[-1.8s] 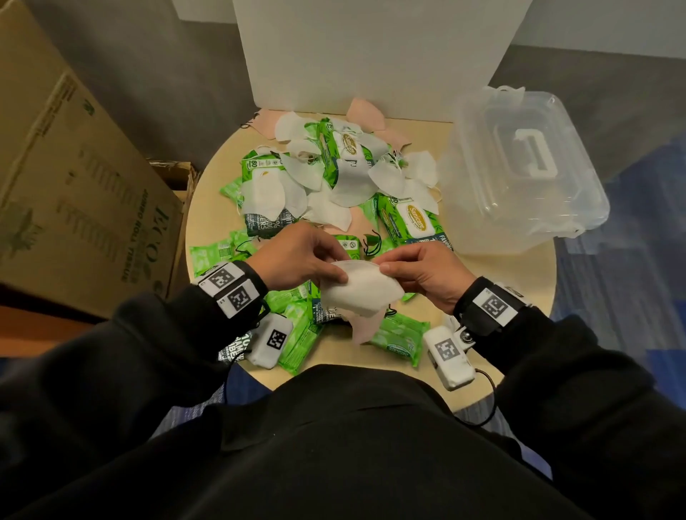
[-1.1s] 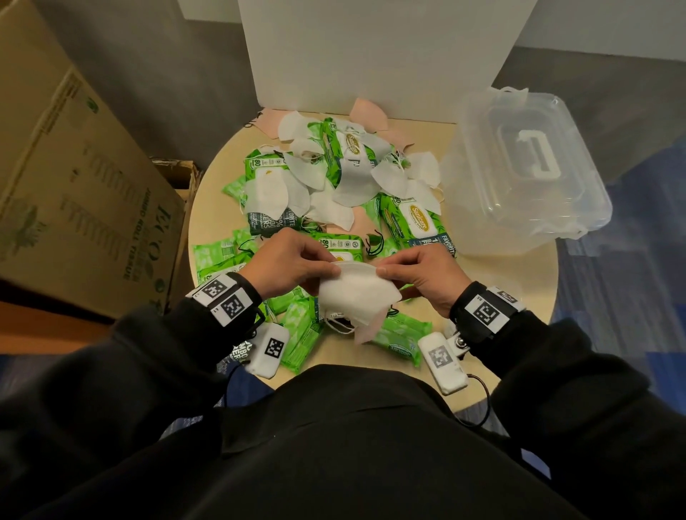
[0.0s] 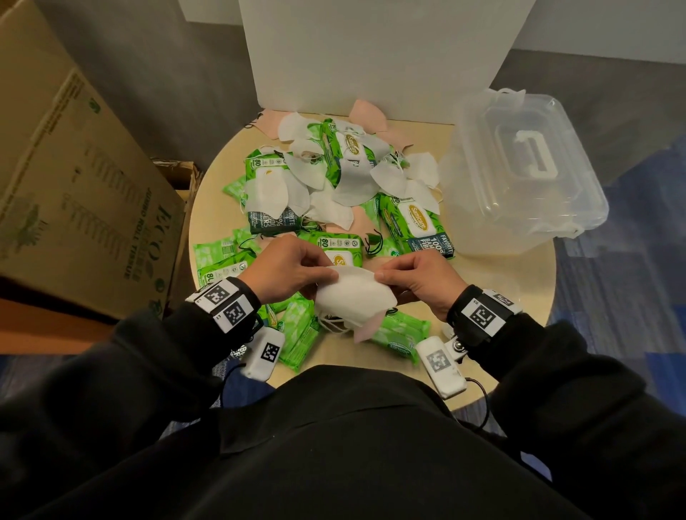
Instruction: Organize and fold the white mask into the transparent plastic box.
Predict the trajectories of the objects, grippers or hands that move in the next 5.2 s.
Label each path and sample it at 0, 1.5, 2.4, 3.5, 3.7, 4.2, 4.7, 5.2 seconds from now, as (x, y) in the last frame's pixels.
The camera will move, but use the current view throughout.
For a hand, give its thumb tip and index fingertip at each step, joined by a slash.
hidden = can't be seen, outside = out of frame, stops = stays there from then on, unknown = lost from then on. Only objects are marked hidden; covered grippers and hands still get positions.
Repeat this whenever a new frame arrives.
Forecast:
white face mask: (355, 295) (393, 284) (497, 310) (488, 315) (489, 315) (490, 319) (484, 329) (483, 325)
left hand: (334, 275)/(330, 277) (377, 289)/(384, 270) (470, 297)/(475, 296) (471, 301)/(471, 303) (471, 301)/(471, 303) (478, 310)/(477, 304) (471, 334)/(465, 328) (463, 330)/(456, 328)
right hand: (377, 277)/(376, 275) (402, 281)/(400, 284) (506, 309)/(520, 298) (500, 305)/(502, 309) (500, 304)/(502, 307) (497, 302)/(491, 300) (493, 330)/(479, 312) (489, 337)/(486, 323)

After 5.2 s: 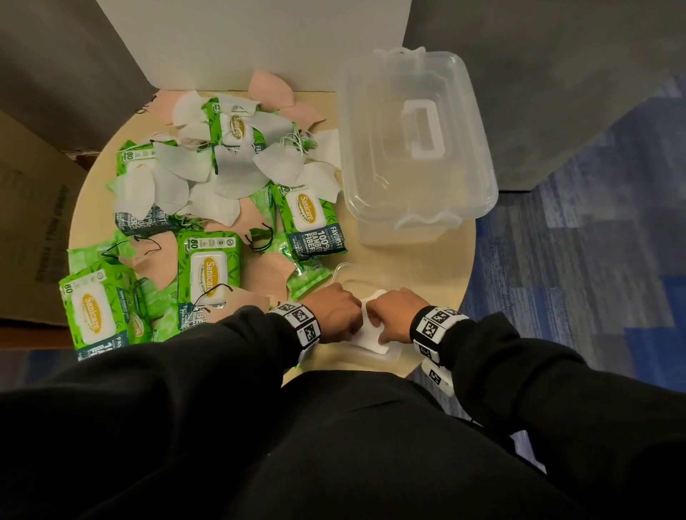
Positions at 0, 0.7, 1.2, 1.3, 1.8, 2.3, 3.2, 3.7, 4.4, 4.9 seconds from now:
white face mask: (371, 327) (357, 331) stops
white face mask: (135, 192) (135, 192) (135, 192) (136, 190) (156, 273) (165, 222) (186, 294) (193, 292) (197, 297) (190, 303)
white face mask: (280, 163) (280, 163) (280, 163) (278, 162) (241, 248) (236, 256) (203, 296) (207, 293) (209, 299) (202, 303)
left hand: (348, 333)/(344, 331) (258, 249)/(259, 248) (158, 239)/(158, 223) (154, 247)/(159, 226) (161, 271)/(159, 249) (139, 216)/(141, 219) (169, 274)/(164, 277) (164, 279)/(166, 264) (165, 290)/(164, 282) (162, 285)/(159, 282)
right hand: (379, 339)/(378, 323) (306, 258)/(307, 246) (262, 220)/(265, 199) (259, 220)/(266, 198) (229, 242)/(236, 211) (236, 245)/(234, 240) (190, 290)/(195, 275) (202, 270)/(194, 272) (192, 282)/(197, 269) (187, 296)/(185, 280)

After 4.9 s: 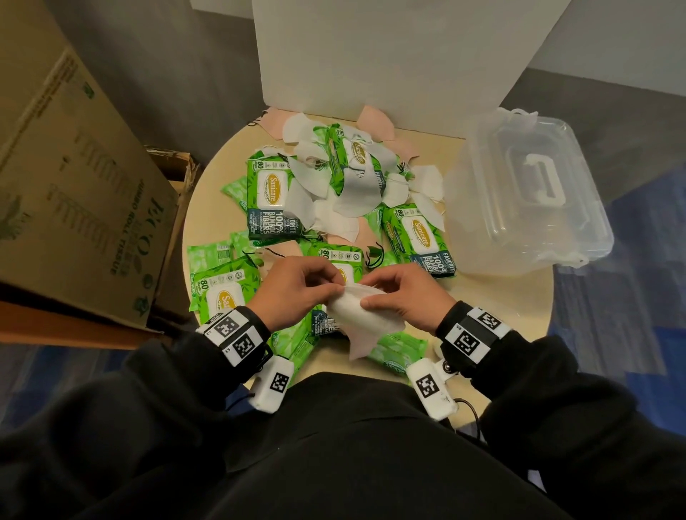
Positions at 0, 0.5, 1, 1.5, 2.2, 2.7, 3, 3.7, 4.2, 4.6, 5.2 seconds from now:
white face mask: (362, 310) (361, 310) (361, 313) (358, 253) (378, 305) (425, 306) (470, 326) (470, 344) (462, 345) (460, 351) (452, 353)
white face mask: (367, 311) (365, 311) (365, 314) (362, 253) (380, 306) (426, 306) (471, 327) (471, 345) (463, 345) (460, 352) (452, 356)
left hand: (338, 290)/(339, 288) (338, 286)/(343, 280) (340, 293)/(340, 290) (347, 272)/(344, 274) (371, 309)/(376, 290) (391, 295)/(392, 292) (451, 305)/(451, 302) (459, 330)/(463, 329) (459, 329)/(464, 327) (467, 332)/(465, 330) (461, 328)/(460, 328)
right hand: (361, 303)/(357, 288) (362, 299)/(359, 289) (359, 304)/(359, 294) (365, 259)/(361, 277) (390, 303)/(386, 305) (452, 308)/(452, 315) (492, 330)/(497, 328) (502, 344)/(504, 322) (499, 345)/(497, 320) (482, 343)/(486, 331) (476, 358)/(481, 349)

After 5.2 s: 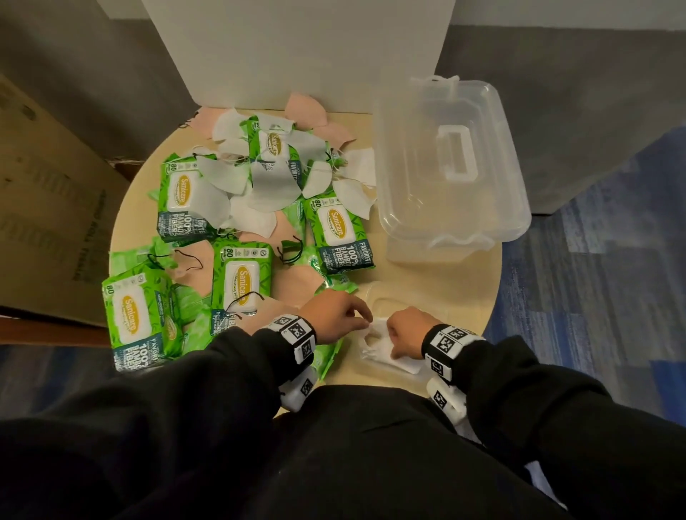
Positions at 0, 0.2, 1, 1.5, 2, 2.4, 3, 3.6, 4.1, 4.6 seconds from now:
white face mask: (210, 203) (210, 203) (210, 203) (208, 212) (165, 220) (212, 253) (215, 262) (216, 272) (214, 275) (157, 275)
white face mask: (272, 187) (272, 187) (272, 187) (270, 219) (242, 238) (226, 263) (225, 271) (226, 276) (225, 277) (228, 264)
left hand: (368, 322)/(369, 321) (334, 294)/(337, 295) (181, 233)/(200, 194) (191, 224)/(196, 219) (166, 220)/(146, 225) (190, 246)/(198, 247) (188, 261)/(195, 247) (190, 244)/(200, 234) (187, 257)/(188, 255) (163, 256)/(163, 255)
right hand: (393, 353)/(397, 343) (365, 334)/(380, 325) (265, 218)/(263, 194) (277, 217)/(274, 218) (246, 225)/(248, 224) (234, 250)/(237, 242) (222, 251)/(232, 247) (206, 258)/(218, 261) (224, 261)/(220, 259) (227, 256)/(226, 255)

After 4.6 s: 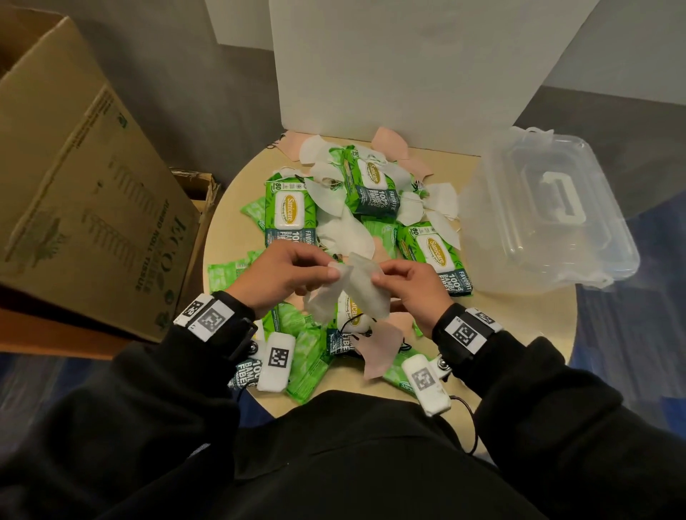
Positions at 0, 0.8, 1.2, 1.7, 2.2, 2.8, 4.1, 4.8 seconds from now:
white face mask: (327, 294) (355, 300) (348, 305) (350, 305) (349, 310) (391, 319) (509, 369) (491, 375)
white face mask: (367, 286) (361, 301) (352, 306) (354, 306) (353, 311) (395, 321) (512, 370) (493, 377)
left hand: (337, 276)/(337, 274) (340, 279)/(338, 277) (341, 282)/(330, 279) (342, 283)/(329, 281) (341, 286)/(339, 279) (381, 312)/(374, 299) (486, 354)/(488, 351) (492, 360)/(482, 356)
right hand: (373, 278)/(370, 277) (368, 288)/(364, 281) (367, 279)/(362, 280) (365, 295)/(366, 287) (365, 300)/(365, 293) (412, 315)/(411, 311) (541, 366)/(538, 363) (502, 371)/(500, 361)

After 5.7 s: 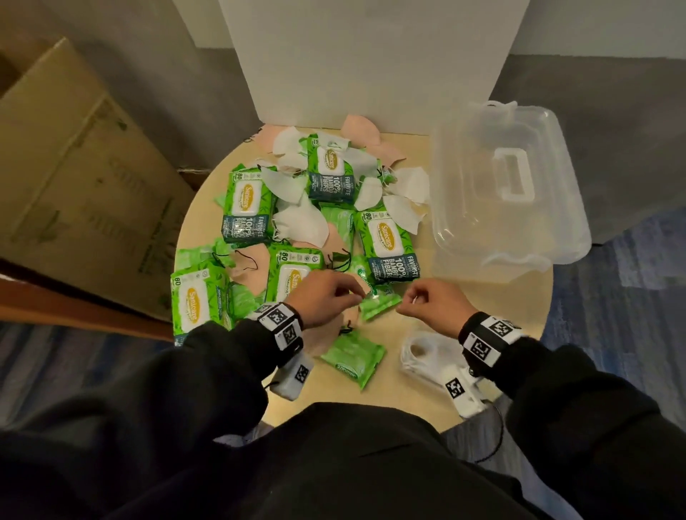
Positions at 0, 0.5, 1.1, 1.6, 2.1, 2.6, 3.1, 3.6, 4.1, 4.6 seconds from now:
white face mask: (284, 184) (284, 184) (287, 187) (288, 191) (279, 201) (272, 236) (292, 282) (347, 293) (307, 296) (299, 303)
white face mask: (333, 142) (333, 142) (326, 140) (314, 143) (323, 212) (332, 235) (341, 277) (354, 290) (315, 293) (307, 301)
left hand: (359, 297)/(362, 297) (271, 196)/(276, 171) (278, 208)/(280, 194) (273, 207)/(278, 197) (260, 202)/(274, 194) (263, 223)/(265, 219) (289, 263)/(289, 259) (334, 266)/(339, 262) (284, 289)/(279, 272) (282, 287)/(282, 286)
right hand: (397, 312)/(408, 309) (329, 183)/(335, 175) (312, 143)/(332, 132) (325, 147)/(321, 141) (325, 219)/(318, 206) (326, 260)/(325, 227) (349, 275)/(344, 265) (352, 257)/(340, 264) (320, 284)/(317, 275) (303, 297)/(313, 279)

